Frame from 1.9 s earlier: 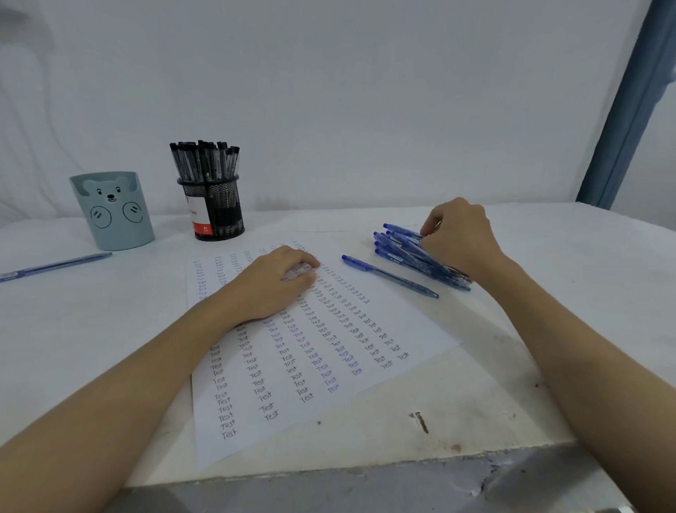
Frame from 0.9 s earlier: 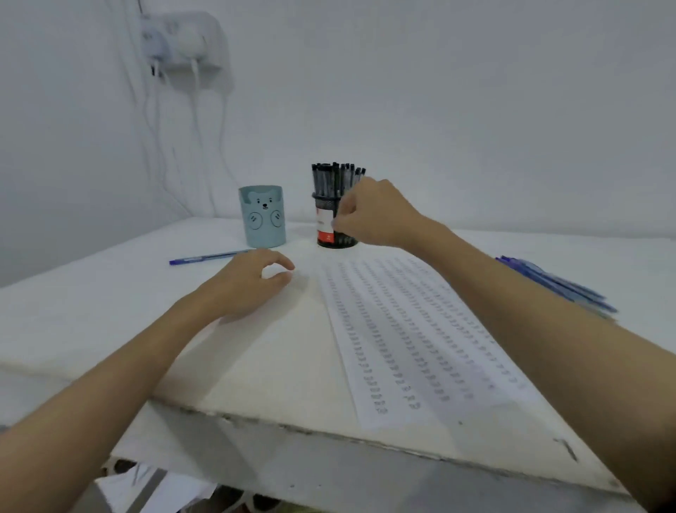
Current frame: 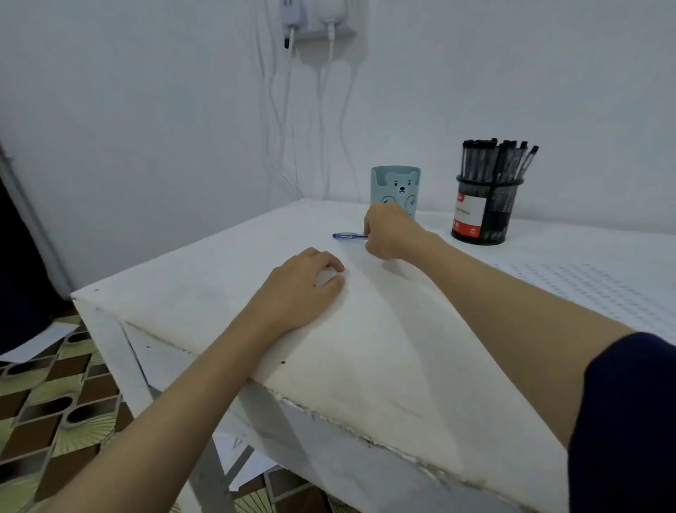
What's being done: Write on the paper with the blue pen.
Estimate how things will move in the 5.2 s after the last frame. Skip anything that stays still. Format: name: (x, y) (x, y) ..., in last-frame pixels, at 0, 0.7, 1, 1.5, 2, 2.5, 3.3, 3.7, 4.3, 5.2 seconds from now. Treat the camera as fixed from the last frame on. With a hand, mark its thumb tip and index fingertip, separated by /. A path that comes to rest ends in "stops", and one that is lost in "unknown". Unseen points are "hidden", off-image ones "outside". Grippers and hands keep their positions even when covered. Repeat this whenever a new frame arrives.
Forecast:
blue pen: (365, 236) outside outside outside outside outside outside outside outside outside
left hand: (340, 271)/(344, 265) (584, 318)/(588, 317) outside outside outside stops
right hand: (376, 234)/(371, 227) outside outside outside outside outside outside outside outside outside

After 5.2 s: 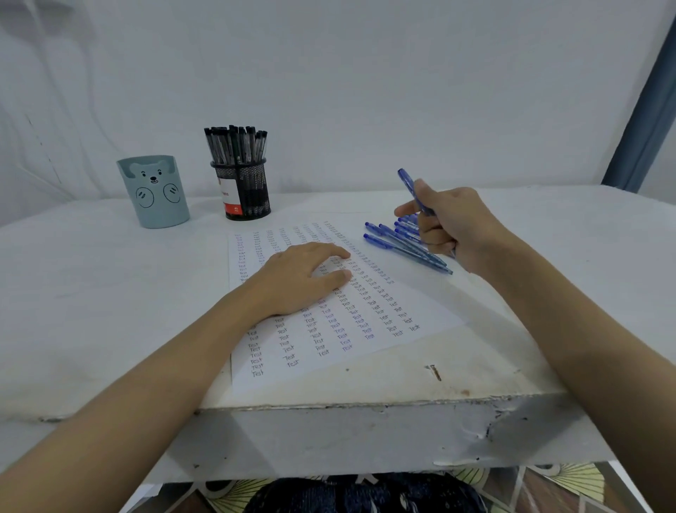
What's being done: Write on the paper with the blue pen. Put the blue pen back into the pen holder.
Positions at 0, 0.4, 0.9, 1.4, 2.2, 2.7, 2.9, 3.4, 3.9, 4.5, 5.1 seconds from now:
blue pen: (427, 212) (421, 227) (460, 223) hidden hidden hidden hidden hidden hidden hidden hidden
bunch of blue pens: (407, 251) (407, 251) (407, 251) (418, 245) (413, 243) (411, 236) (408, 232) (404, 171) (406, 170) (399, 174) (406, 193)
bunch of blue pens: (414, 231) (414, 231) (414, 231) (449, 241) (461, 237) (475, 208) (478, 187) (477, 192) (456, 224) (462, 184) (462, 194)
clear grey pen: hidden hidden hidden hidden (507, 211) (507, 211) (507, 211) (507, 211) (471, 219) (507, 167) (507, 170)
left hand: (350, 268)/(353, 251) (350, 269)/(352, 252) (386, 240)/(376, 248) (417, 214)/(388, 231) (433, 238)/(424, 230) (418, 227)/(416, 231) (419, 220)/(406, 218) (417, 152)/(408, 143) (420, 142)/(416, 159) (414, 148)/(409, 150) (420, 170)/(424, 180)
right hand: (413, 182)/(398, 216) (411, 215)/(403, 214) (447, 218)/(458, 219) (436, 225)/(453, 233) (442, 223)/(461, 219) (460, 199)/(468, 199) (461, 167)/(474, 175) (462, 178)/(467, 184) (433, 221)/(454, 217) (452, 167)/(462, 156) (451, 171)/(449, 184)

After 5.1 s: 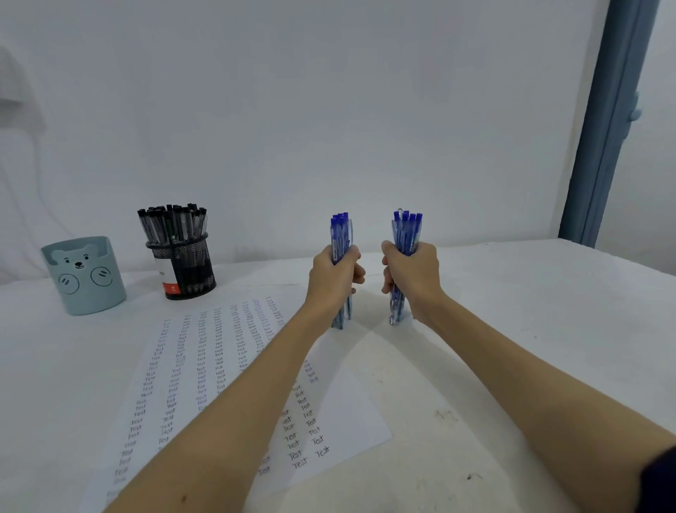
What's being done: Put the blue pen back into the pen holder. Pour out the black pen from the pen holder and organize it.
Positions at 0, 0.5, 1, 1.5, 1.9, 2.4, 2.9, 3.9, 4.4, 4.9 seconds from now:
bunch of blue pens: (341, 269) (148, 246) outside (31, 217) (59, 249) (54, 247) (48, 247) stops
bunch of blue pens: (402, 265) (258, 231) (74, 174) (81, 208) (75, 235) (83, 236) (62, 243) (75, 242) stops
clear grey pen: (396, 270) (149, 252) outside hidden hidden hidden hidden hidden hidden hidden
black mesh pen holder: (184, 269) (184, 269) (184, 269) (184, 269) (184, 269) (184, 269) (184, 269) (183, 269) (201, 251) (215, 262)
bunch of black pens: (174, 230) (174, 230) (174, 230) (174, 230) (174, 230) (174, 230) (174, 230) (174, 228) (194, 209) (192, 211)
left hand: (354, 245)/(359, 255) (168, 219)/(179, 220) outside (39, 200)/(47, 202) (60, 230)/(59, 217) (39, 216)/(58, 216) (44, 219)/(52, 228) (159, 360)/(176, 324) (200, 339)/(218, 312) (154, 333)/(173, 309)
right hand: (388, 243)/(386, 257) (241, 206)/(234, 220) (66, 147)/(57, 168) (65, 201)/(74, 203) (63, 221)/(75, 214) (58, 195)/(77, 203) (73, 203)/(61, 237) (159, 265)/(205, 239) (169, 246)/(201, 230) (182, 260)/(208, 228)

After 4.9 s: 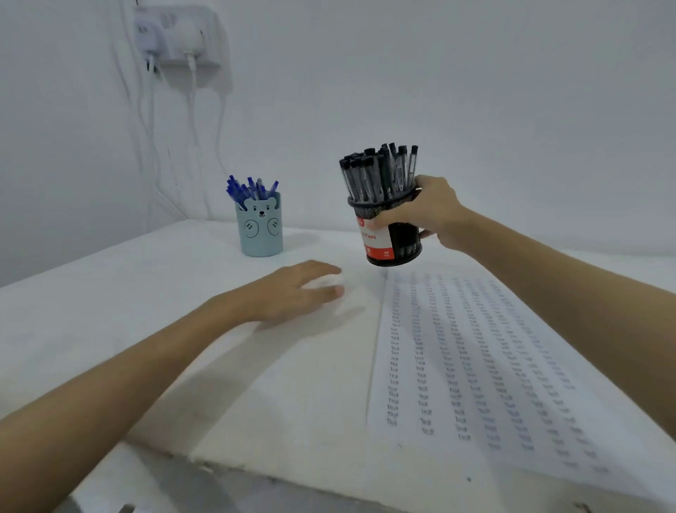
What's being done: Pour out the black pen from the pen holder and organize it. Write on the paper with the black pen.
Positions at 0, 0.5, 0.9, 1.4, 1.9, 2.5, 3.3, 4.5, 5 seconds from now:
black mesh pen holder: (388, 230) (310, 251) (307, 217) (360, 205) (348, 226) (338, 233) stops
bunch of black pens: (379, 178) (278, 267) (280, 264) (272, 290) (282, 285) (282, 289) (274, 289) (247, 280) (247, 280)
black pen: hidden hidden hidden hidden hidden hidden hidden (620, 260) (599, 252)
sheet of paper with writing: (481, 360) (481, 360) (481, 360) (481, 360) (481, 360) (481, 360) (481, 360) (462, 355) (475, 371)
left hand: (343, 285)/(345, 267) (211, 240)/(217, 237) (283, 296)/(250, 231) (270, 329)/(262, 258) (284, 283)/(271, 250) (281, 277)/(275, 255) (205, 272)/(217, 267) (478, 353)/(466, 323) (503, 343)/(450, 319)
right hand: (369, 224)/(386, 196) (300, 270)/(277, 227) (328, 240)/(290, 210) (378, 234)/(348, 189) (332, 244)/(354, 197) (322, 227)/(359, 200) (266, 265)/(255, 262) (628, 194)/(615, 274) (630, 178)/(616, 257)

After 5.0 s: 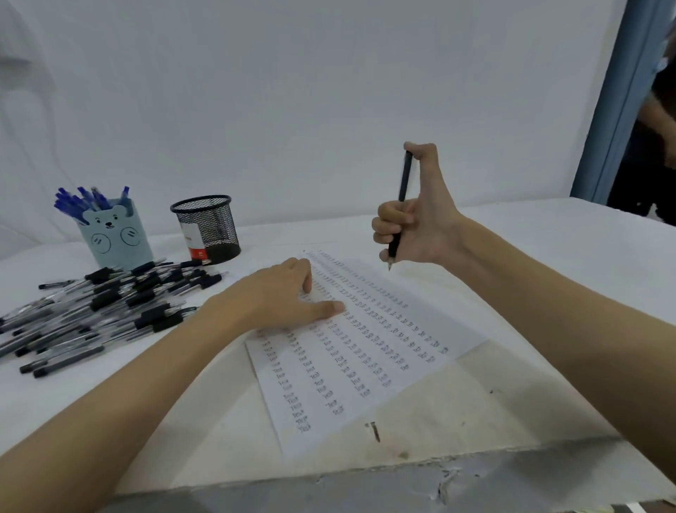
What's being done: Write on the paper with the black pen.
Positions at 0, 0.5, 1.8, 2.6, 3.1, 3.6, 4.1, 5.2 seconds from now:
black pen: (400, 208) (411, 235) (456, 226) (456, 226) (459, 224) (473, 221) (472, 225) hidden
sheet of paper with writing: (343, 333) (339, 333) (363, 305) stops
left hand: (346, 304)/(311, 292) (356, 287)/(356, 263) (385, 268)/(389, 257) (385, 268)/(389, 255) (385, 268)/(390, 255) (385, 268)/(390, 255) (382, 277)/(393, 261) (308, 306)/(318, 289)
right hand: (405, 142)/(414, 210) (383, 222)/(370, 266) (432, 256)/(445, 261) (433, 255)/(448, 258) (434, 254)/(447, 257) (433, 245)/(443, 254) (454, 197)/(446, 222) (404, 216)/(408, 221)

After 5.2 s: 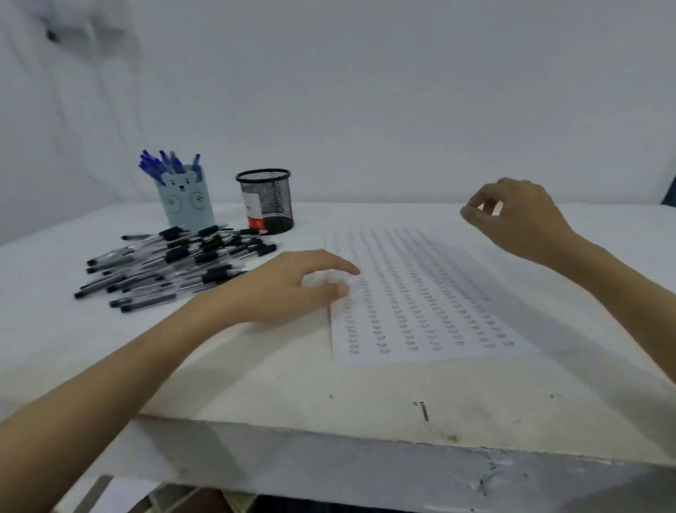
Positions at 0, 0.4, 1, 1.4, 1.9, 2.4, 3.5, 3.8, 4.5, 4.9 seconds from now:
black pen: (182, 293) (182, 293) (172, 295) (345, 204) (511, 211) (510, 231) (522, 232) (520, 231) (520, 231) (517, 247)
sheet of paper with writing: (417, 291) (417, 291) (417, 291) (417, 291) (406, 297) (403, 292) stops
left hand: (356, 284)/(367, 269) (126, 321)/(142, 318) (109, 328)/(130, 323) (271, 279)/(282, 282) (424, 263)/(424, 257) (425, 274)/(426, 249) (427, 276)/(428, 251) (430, 277)/(428, 251) (427, 275)/(428, 250) (434, 276)/(428, 251)
right hand: (462, 204)/(466, 211) (204, 276)/(194, 279) (200, 275)/(187, 277) (346, 214)/(332, 209) (545, 146)/(512, 203) (450, 228)/(451, 255) (484, 262)/(503, 267) (485, 263)/(503, 268) (490, 264)/(505, 266) (483, 225)/(500, 244)

